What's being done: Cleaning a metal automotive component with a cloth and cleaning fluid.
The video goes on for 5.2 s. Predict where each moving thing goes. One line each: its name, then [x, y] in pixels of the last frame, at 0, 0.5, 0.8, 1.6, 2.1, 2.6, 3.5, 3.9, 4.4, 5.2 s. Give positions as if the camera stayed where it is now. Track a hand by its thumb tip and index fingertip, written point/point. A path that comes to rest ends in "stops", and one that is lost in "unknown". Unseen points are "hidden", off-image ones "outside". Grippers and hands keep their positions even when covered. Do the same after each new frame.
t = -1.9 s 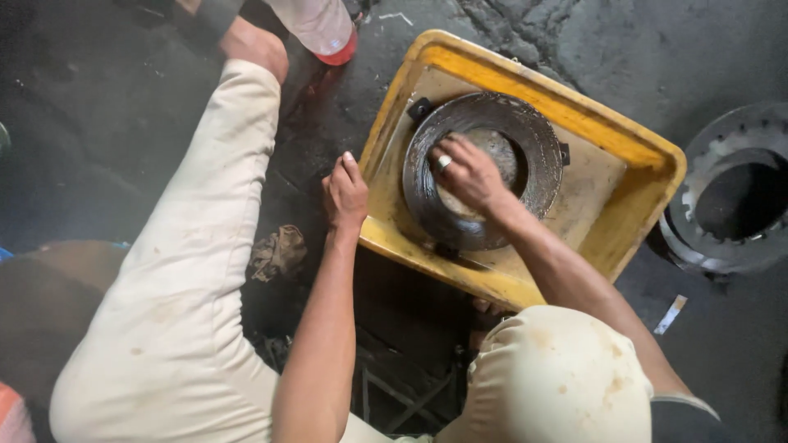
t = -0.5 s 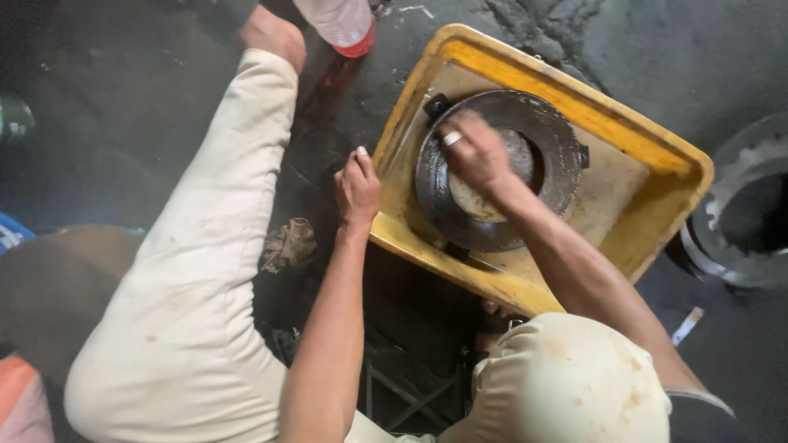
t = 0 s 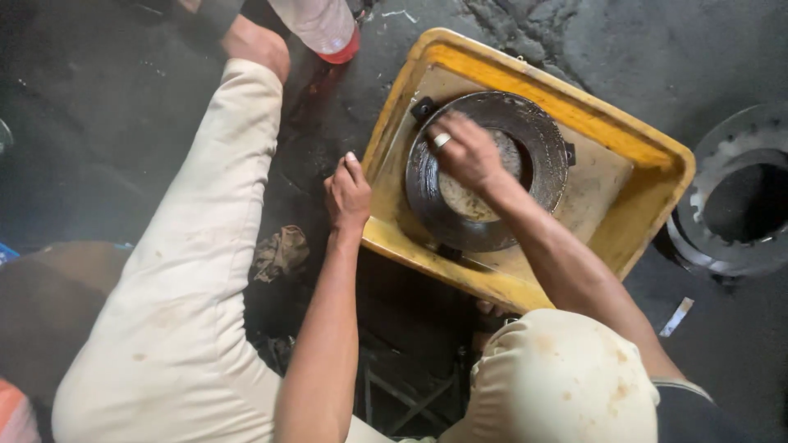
small dark sandpaper piece: hidden [476, 121] [465, 130] [438, 153] [464, 140] [463, 146] [539, 150] [518, 120] [561, 160] [537, 225]
right hand: [435, 144]/[429, 133] [469, 132]/[466, 120] [447, 154]/[443, 145] [450, 165]/[442, 153] [460, 151]/[460, 134] [463, 147]/[461, 135] [536, 155]/[541, 140] [517, 133]/[522, 113] [557, 168]/[562, 155] [545, 237]/[543, 221]

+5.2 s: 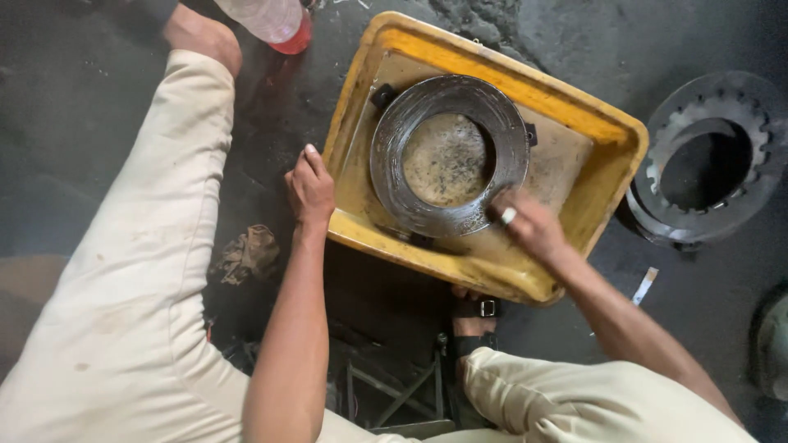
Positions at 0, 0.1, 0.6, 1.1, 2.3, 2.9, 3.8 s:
small dark sandpaper piece: [495, 204] [491, 210] [498, 202] [519, 187] [515, 197] [488, 220] [448, 219]
right hand: [504, 215]/[500, 200] [496, 230]/[489, 216] [496, 219]/[492, 206] [519, 194]/[520, 179] [512, 213]/[509, 197] [489, 245]/[479, 230] [450, 246]/[443, 228]

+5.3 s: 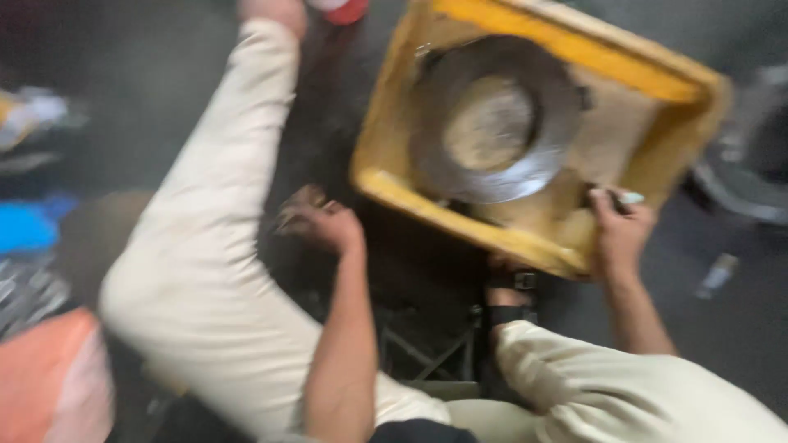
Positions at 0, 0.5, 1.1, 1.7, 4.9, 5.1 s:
small dark sandpaper piece: [598, 197] [595, 216] [581, 214] [576, 219] hidden hidden
crumpled brown rag: [299, 212] [312, 206] [326, 187] [316, 173] [353, 210] [353, 210]
left hand: [325, 205]/[285, 206] [329, 216]/[292, 210] [313, 182]/[295, 190] [319, 187]/[298, 169] unknown
right hand: [597, 192]/[596, 192] [583, 217]/[581, 214] [572, 211]/[575, 219] [577, 215]/[579, 213] outside/[783, 440] outside/[786, 440]

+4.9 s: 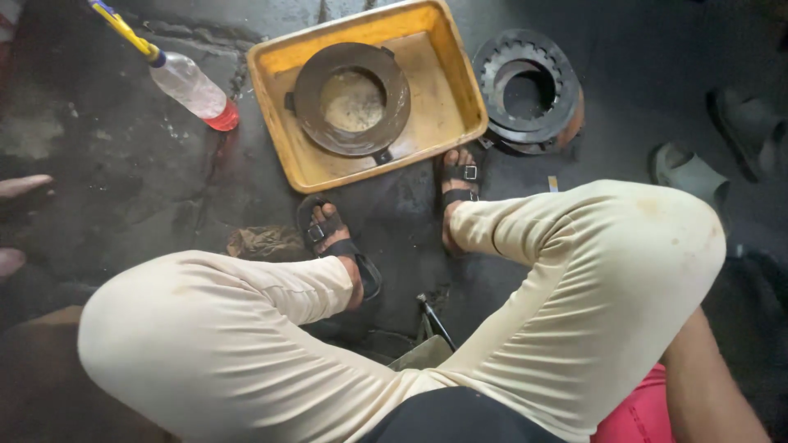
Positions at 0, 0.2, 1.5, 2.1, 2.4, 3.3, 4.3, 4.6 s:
small dark sandpaper piece: hidden hidden [531, 155] [489, 107] stops
black cloth: hidden hidden [437, 197] [456, 136] [489, 71] [417, 85] [417, 52] [373, 83]
right hand: [626, 215]/[632, 199] [619, 217]/[630, 196] [521, 147]/[522, 138] [476, 124]/[472, 109] [526, 40]/[520, 38] [436, 60]/[430, 64] [425, 62]/[419, 50] [388, 88]/[371, 67]

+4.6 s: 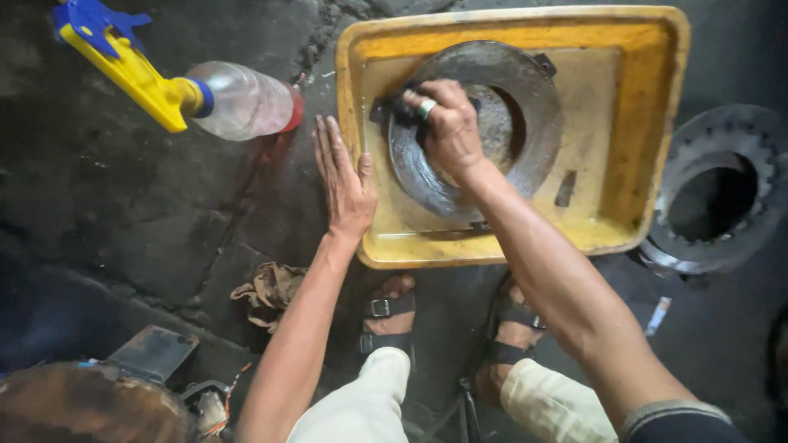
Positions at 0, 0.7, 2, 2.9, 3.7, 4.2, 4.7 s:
black cloth: [410, 111] [476, 194] [426, 96] [531, 75] [485, 178] [485, 211] [535, 176]
left hand: [369, 153]/[328, 119] [360, 149]/[330, 116] [360, 162]/[333, 129] stops
right hand: [430, 120]/[413, 89] [493, 197]/[467, 196] [438, 127]/[421, 87] [514, 108]/[533, 97] [488, 183]/[497, 189] [499, 200]/[494, 203] [554, 183]/[535, 159]

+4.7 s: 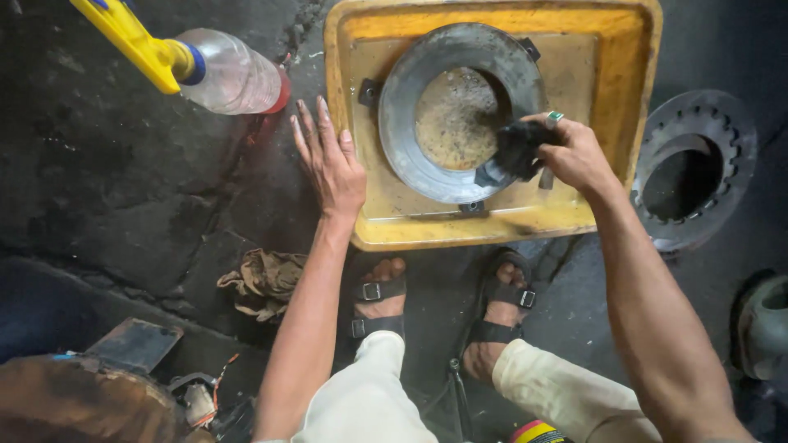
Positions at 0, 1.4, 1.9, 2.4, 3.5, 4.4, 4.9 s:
small dark sandpaper piece: [547, 178] [547, 178] [547, 178] [547, 178] [547, 178] [553, 181] [559, 168]
black cloth: [517, 150] [523, 86] [479, 186] [474, 193] [385, 206] stops
right hand: [535, 157]/[517, 134] [551, 102]/[533, 74] [496, 201]/[487, 180] [497, 190]/[488, 177] [384, 216]/[375, 200] [541, 177]/[554, 173] [559, 155]/[562, 146]

